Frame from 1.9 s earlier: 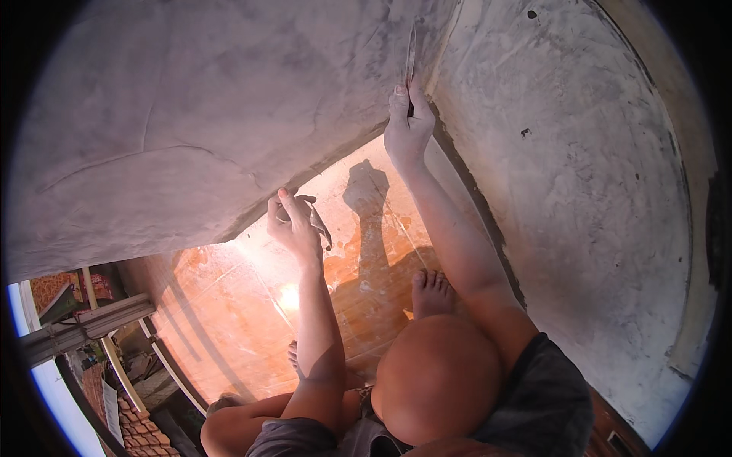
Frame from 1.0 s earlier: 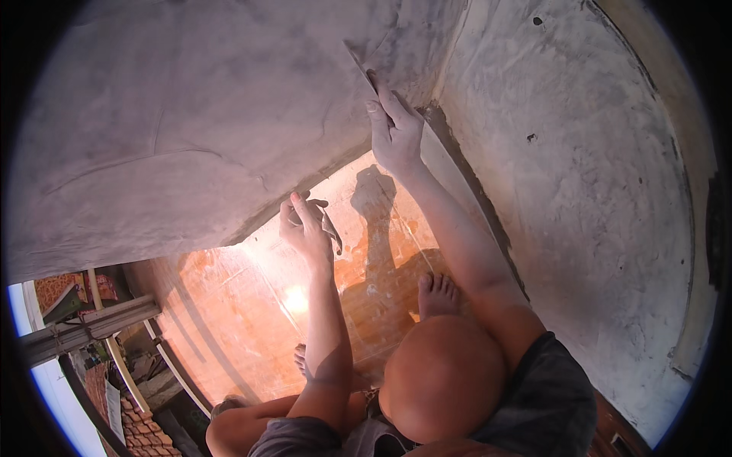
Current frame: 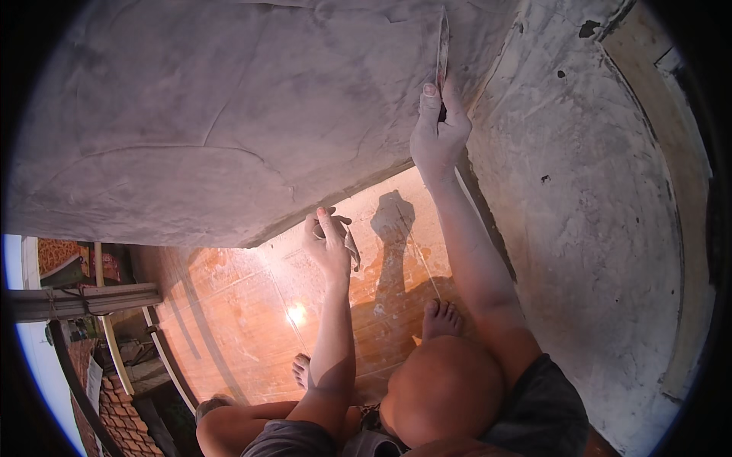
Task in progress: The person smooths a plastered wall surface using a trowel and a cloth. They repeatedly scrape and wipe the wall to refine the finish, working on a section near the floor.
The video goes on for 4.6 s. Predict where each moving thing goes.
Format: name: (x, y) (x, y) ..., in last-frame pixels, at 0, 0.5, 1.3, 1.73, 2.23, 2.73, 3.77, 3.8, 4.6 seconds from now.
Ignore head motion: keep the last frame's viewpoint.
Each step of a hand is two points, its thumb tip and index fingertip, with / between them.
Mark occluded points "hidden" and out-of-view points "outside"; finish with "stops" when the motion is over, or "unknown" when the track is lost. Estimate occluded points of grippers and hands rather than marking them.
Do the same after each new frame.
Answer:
narrow metal scraper knife: (441, 75) (442, 117) (441, 170) (467, 156) (512, 236) (516, 254) (470, 257) (463, 252) hidden
curled piece of sandpaper: (341, 235) (336, 238) (353, 237) (353, 238) (366, 229) (393, 227) (343, 225) (336, 222) (49, 204)
left hand: (321, 208)/(334, 209) (317, 223)/(323, 225) (336, 220)/(334, 217) (338, 222)/(339, 219) (358, 214)/(361, 212) (388, 215)/(389, 215) (335, 207)/(327, 204) (325, 207)/(317, 203) (50, 181)/(27, 224)
right hand: (406, 93)/(415, 65) (427, 125)/(427, 107) (448, 158)/(440, 154) (462, 165)/(461, 158) (500, 247)/(509, 237) (512, 261)/(515, 251) (457, 260)/(464, 245) (454, 255)/(460, 239) unknown

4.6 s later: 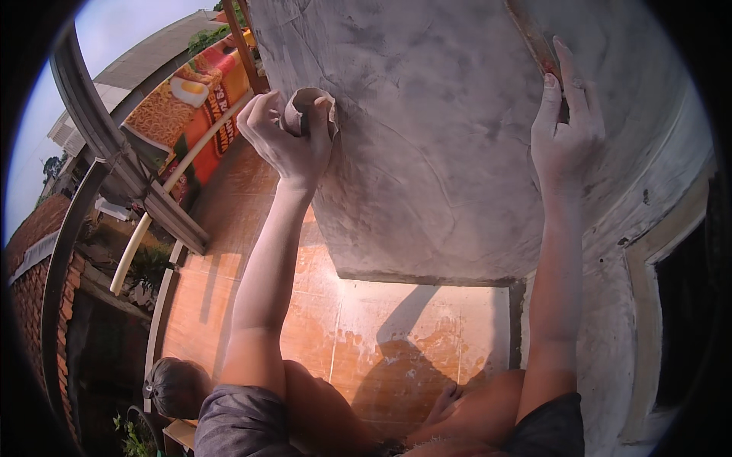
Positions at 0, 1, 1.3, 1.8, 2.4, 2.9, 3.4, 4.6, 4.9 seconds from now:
narrow metal scraper knife: (549, 69) (508, 147) (455, 110) (466, 100) (447, 99) (433, 99) (458, 119) (465, 131) (472, 149)
curled piece of sandpaper: (310, 112) (315, 95) (356, 147) (357, 145) (370, 141) (390, 154) (411, 169) (421, 177) (426, 189)
left hand: (321, 99)/(273, 91) (336, 98)/(259, 65) (364, 146)/(286, 88) (361, 143)/(294, 86) (356, 124)/(355, 99) (388, 150)/(382, 116) (413, 159)/(409, 128) (416, 169)/(414, 137) (425, 172)/(431, 150)
right hand: (550, 85)/(554, 54) (521, 160)/(509, 132) (494, 122)/(444, 99) (495, 109)/(435, 98) (444, 90)/(427, 77) (454, 97)/(430, 88) (475, 115)/(457, 109) (490, 133)/(464, 122) (508, 151)/(463, 139)

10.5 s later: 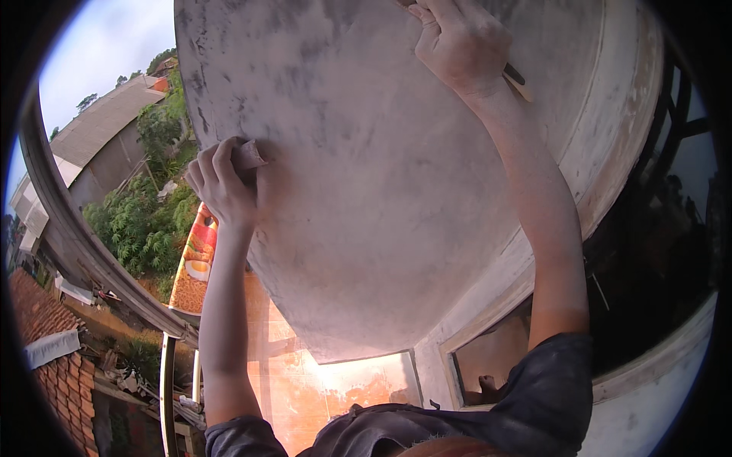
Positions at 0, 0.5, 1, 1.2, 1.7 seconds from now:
narrow metal scraper knife: (508, 71) (512, 61) (443, 60) (418, 131) (504, 62)
left hand: (258, 157)/(231, 136) (270, 161)/(234, 141) stops
right hand: (419, 11)/(423, 20) outside (414, 32)/(415, 41) (377, 109)/(379, 118) outside

